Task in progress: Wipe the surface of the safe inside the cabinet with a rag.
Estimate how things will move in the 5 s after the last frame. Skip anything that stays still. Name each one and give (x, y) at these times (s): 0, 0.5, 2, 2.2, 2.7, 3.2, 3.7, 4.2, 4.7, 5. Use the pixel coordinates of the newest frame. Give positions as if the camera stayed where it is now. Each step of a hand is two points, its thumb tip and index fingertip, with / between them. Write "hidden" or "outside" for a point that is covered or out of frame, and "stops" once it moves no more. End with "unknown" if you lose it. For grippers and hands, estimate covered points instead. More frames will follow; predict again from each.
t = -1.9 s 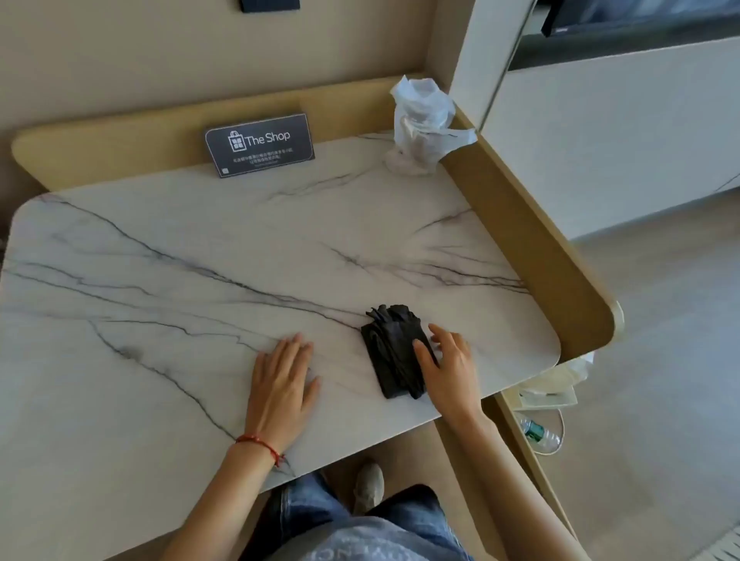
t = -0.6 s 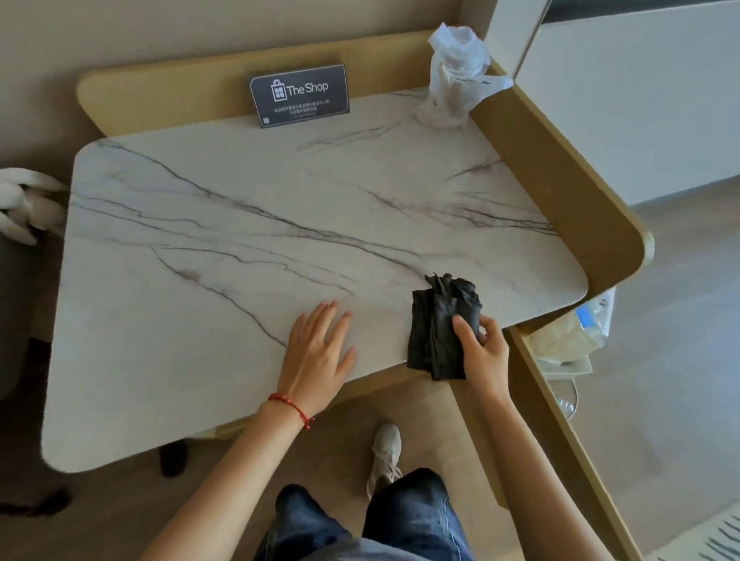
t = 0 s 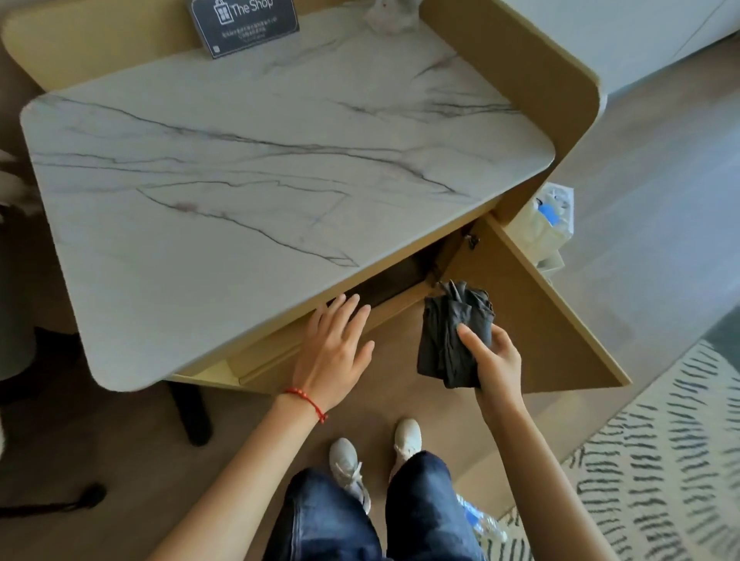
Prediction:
dark gray folded rag: (454, 335) (464, 332) (381, 282) (382, 278) (376, 277) (391, 268) (401, 267) (398, 269) (404, 262) (412, 273)
left hand: (368, 337)/(363, 310) (394, 329)/(390, 306) (363, 297)/(358, 280) (365, 294)/(359, 277) (361, 295)/(354, 279) (363, 295)/(354, 279) (360, 292)/(359, 277) (365, 292)/(359, 276) (368, 293)/(369, 276) (368, 292)/(370, 276)
right hand: (458, 323)/(469, 318) (466, 324)/(471, 320) (382, 279)/(384, 277) (382, 277)/(387, 271) (376, 278)/(390, 268) (393, 268)/(408, 260) (402, 267)/(416, 260) (401, 270)/(412, 263) (405, 262)/(416, 256) (415, 273)/(423, 270)

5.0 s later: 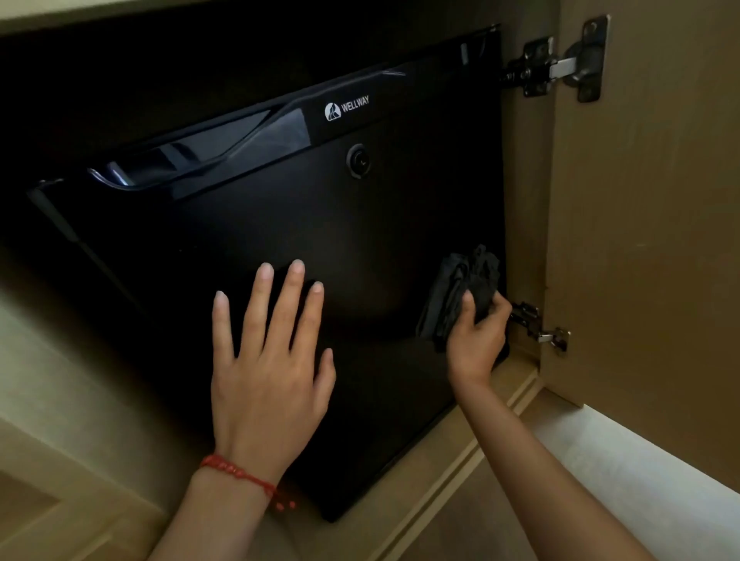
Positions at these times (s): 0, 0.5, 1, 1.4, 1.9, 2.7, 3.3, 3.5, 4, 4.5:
dark gray folded rag: (459, 295) (442, 250) (467, 212) (395, 221) (459, 240) (398, 303) (429, 310) (365, 337) (389, 337) (290, 321)
left hand: (320, 344)/(307, 280) (322, 341)/(309, 276) (320, 345)/(308, 278) (317, 347)/(308, 277) (317, 351)/(305, 282) (318, 394)/(293, 331) (330, 421)/(294, 366) (323, 441)/(283, 385) (322, 456)/(286, 395) (182, 430)/(147, 370)
right hand: (465, 290)/(485, 285) (449, 251)/(469, 237) (476, 207)/(495, 196) (409, 220)/(432, 193) (465, 237)/(483, 228) (405, 304)/(426, 282) (433, 308)/(454, 293) (371, 341)/(392, 316) (390, 341)/(415, 321) (295, 327)/(326, 295)

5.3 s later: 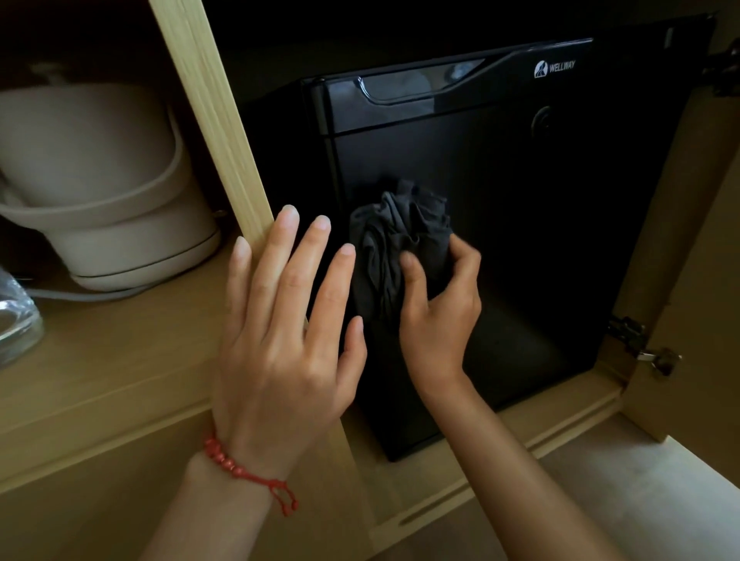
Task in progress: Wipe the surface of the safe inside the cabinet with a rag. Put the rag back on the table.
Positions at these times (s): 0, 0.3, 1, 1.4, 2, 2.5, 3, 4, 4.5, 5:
dark gray folded rag: (399, 245) (417, 309) (484, 337) (537, 330) (551, 340) (480, 383) (535, 358) (446, 417) (565, 483) outside
left hand: (343, 298)/(334, 236) (385, 334)/(379, 277) (422, 366)/(414, 310) (424, 361)/(421, 308) (424, 358)/(422, 306) (425, 357)/(424, 305) (421, 359)/(423, 305) (433, 378)/(430, 322) (490, 474)/(482, 424) (540, 542)/(517, 484)
right hand: (408, 254)/(436, 234) (418, 318)/(440, 302) (490, 338)/(509, 327) (541, 332)/(555, 334) (562, 346)/(561, 358) (493, 392)/(503, 395) (548, 369)/(539, 378) (444, 424)/(455, 418) (575, 475)/(600, 481) (712, 559)/outside

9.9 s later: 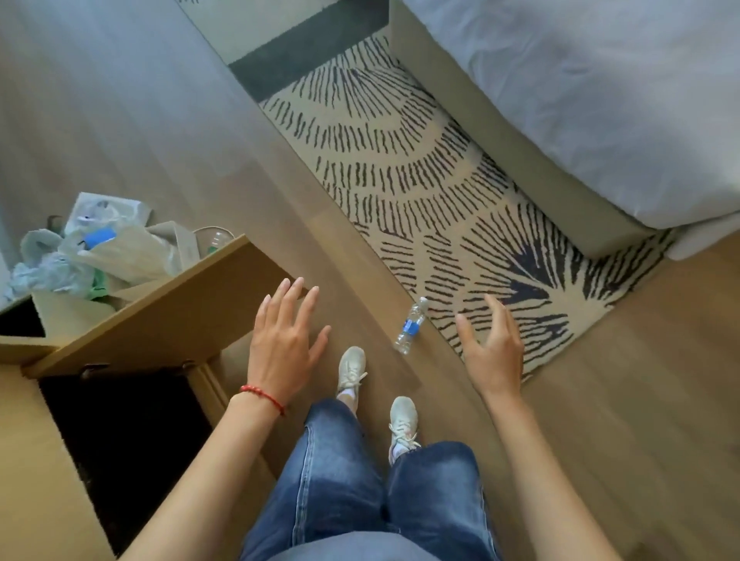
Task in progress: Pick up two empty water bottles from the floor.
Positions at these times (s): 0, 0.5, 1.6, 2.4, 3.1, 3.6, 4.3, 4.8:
clear water bottle with blue label: (412, 326) (412, 326) (411, 335) (419, 326) (464, 274) (453, 178) (418, 28) (316, 20)
left hand: (326, 326)/(311, 299) (364, 262)/(360, 243) (380, 304)/(378, 293) (387, 292)/(385, 280) (406, 248)/(396, 232) (383, 151)/(370, 145) (335, 27)/(312, 39) (240, 28)/(223, 47)
right hand: (458, 316)/(485, 294) (440, 283)/(460, 271) (411, 312)/(428, 315) (421, 297)/(435, 297) (464, 231)/(482, 227) (450, 109)/(468, 115) outside outside

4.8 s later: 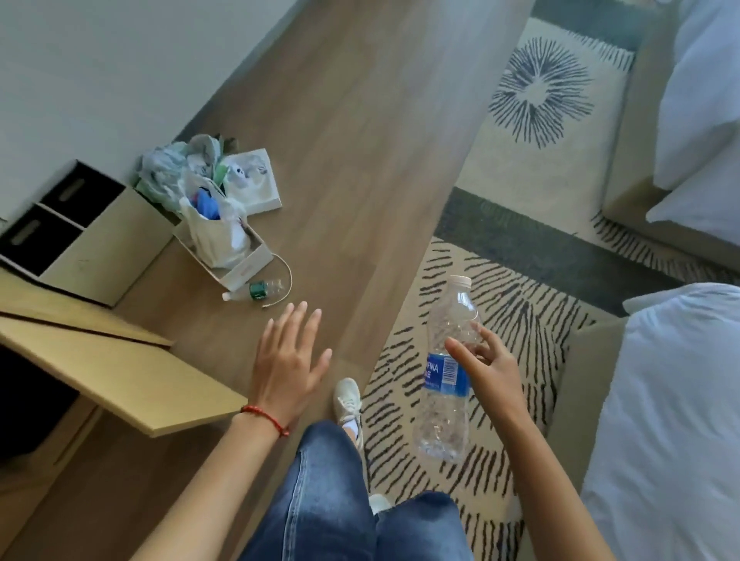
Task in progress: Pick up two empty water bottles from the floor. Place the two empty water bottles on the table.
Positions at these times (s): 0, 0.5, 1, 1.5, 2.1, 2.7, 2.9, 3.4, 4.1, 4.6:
clear water bottle with blue label: (447, 370) (371, 223) (298, 171) (254, 201) (272, 237) (276, 252) (274, 254) (261, 240) (199, 175) (114, 131)
clear water bottle with green label: (257, 290) (257, 290) (257, 290) (257, 290) (257, 290) (258, 290) (258, 290) (252, 285) (162, 220) (79, 202)
left hand: (328, 348)/(314, 321) (281, 249)/(265, 240) (221, 211)/(201, 219) (204, 231)/(191, 238) (245, 284)/(235, 291) (243, 284)/(247, 296) (245, 286)/(249, 293) (235, 277)/(237, 284) (138, 198)/(141, 213) (47, 182)/(37, 187)
right hand: (447, 342)/(470, 315) (359, 193)/(377, 183) (276, 152)/(283, 144) (236, 189)/(246, 191) (261, 233)/(261, 231) (269, 250)/(266, 246) (268, 251)/(264, 248) (251, 235)/(249, 235) (182, 167)/(181, 166) (79, 110)/(79, 111)

